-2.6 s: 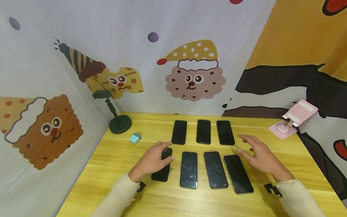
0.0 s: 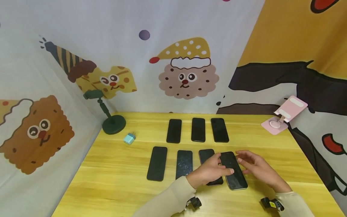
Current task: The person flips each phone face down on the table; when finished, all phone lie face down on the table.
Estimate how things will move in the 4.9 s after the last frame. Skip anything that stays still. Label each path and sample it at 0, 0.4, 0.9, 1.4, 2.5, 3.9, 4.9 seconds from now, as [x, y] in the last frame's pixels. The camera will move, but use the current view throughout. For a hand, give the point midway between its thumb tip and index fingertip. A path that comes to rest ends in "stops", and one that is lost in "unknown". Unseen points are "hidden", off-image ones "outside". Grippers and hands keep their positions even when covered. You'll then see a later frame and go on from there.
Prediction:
white smartphone: [234, 171] [235, 169] [239, 171] [241, 167] [242, 166] [244, 161] [243, 165]
left hand: [228, 161] [230, 160] [234, 163] [234, 157] [244, 164] [237, 159] [238, 162]
right hand: [238, 156] [241, 158] [244, 162] [245, 160] [241, 158] [250, 154] [250, 159]

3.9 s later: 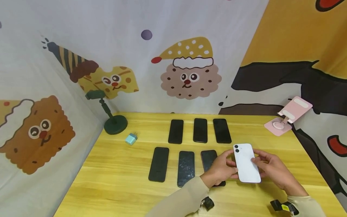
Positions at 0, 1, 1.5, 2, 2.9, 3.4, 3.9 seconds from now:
left hand: [239, 161] [241, 164] [241, 169] [240, 165] [219, 158] [210, 162] [208, 160]
right hand: [253, 155] [253, 160] [254, 161] [251, 159] [229, 153] [222, 156] [221, 160]

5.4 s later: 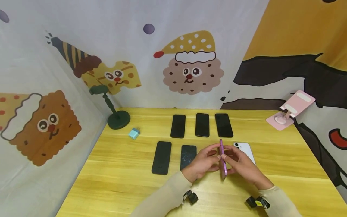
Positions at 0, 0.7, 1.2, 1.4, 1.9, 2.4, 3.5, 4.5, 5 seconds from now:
left hand: [223, 152] [218, 151] [215, 154] [214, 153] [213, 152] [213, 159] [205, 155] [185, 151] [184, 146]
right hand: [223, 152] [228, 152] [227, 152] [226, 153] [227, 154] [228, 153] [213, 149] [197, 153] [195, 154]

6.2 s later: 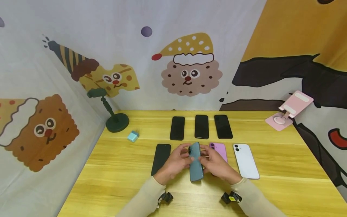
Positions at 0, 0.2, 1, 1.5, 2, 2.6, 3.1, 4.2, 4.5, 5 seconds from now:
teal blue smartphone: [196, 162] [194, 160] [190, 157] stops
left hand: [194, 152] [190, 151] [184, 150] [186, 152] [186, 153] [185, 152] [180, 151] [156, 151] [156, 149] [158, 147]
right hand: [199, 151] [199, 150] [199, 148] [199, 150] [199, 152] [199, 154] [194, 153] [170, 154] stops

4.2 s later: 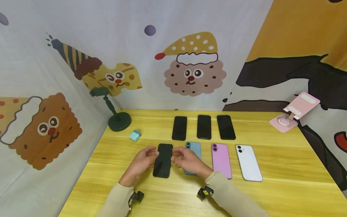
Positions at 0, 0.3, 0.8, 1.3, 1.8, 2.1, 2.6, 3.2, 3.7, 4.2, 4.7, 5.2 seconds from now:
black smartphone: [163, 160] [163, 160] [164, 158] [167, 157] [172, 158] [173, 158] [169, 157] [167, 156] stops
left hand: [158, 151] [158, 149] [160, 147] [168, 147] [171, 147] [171, 149] [166, 148] [163, 147] [163, 147] [161, 150] stops

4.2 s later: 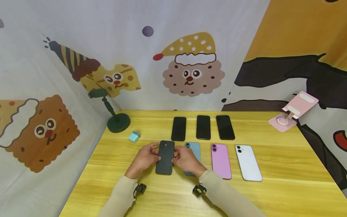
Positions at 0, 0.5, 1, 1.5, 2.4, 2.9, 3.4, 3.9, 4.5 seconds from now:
left hand: [161, 151] [161, 152] [161, 151] [170, 142] [175, 127] [173, 125] [176, 126] [179, 125] [186, 125]
right hand: [173, 156] [173, 154] [173, 152] [175, 144] [185, 128] [184, 128] [183, 128] [183, 125] [186, 121]

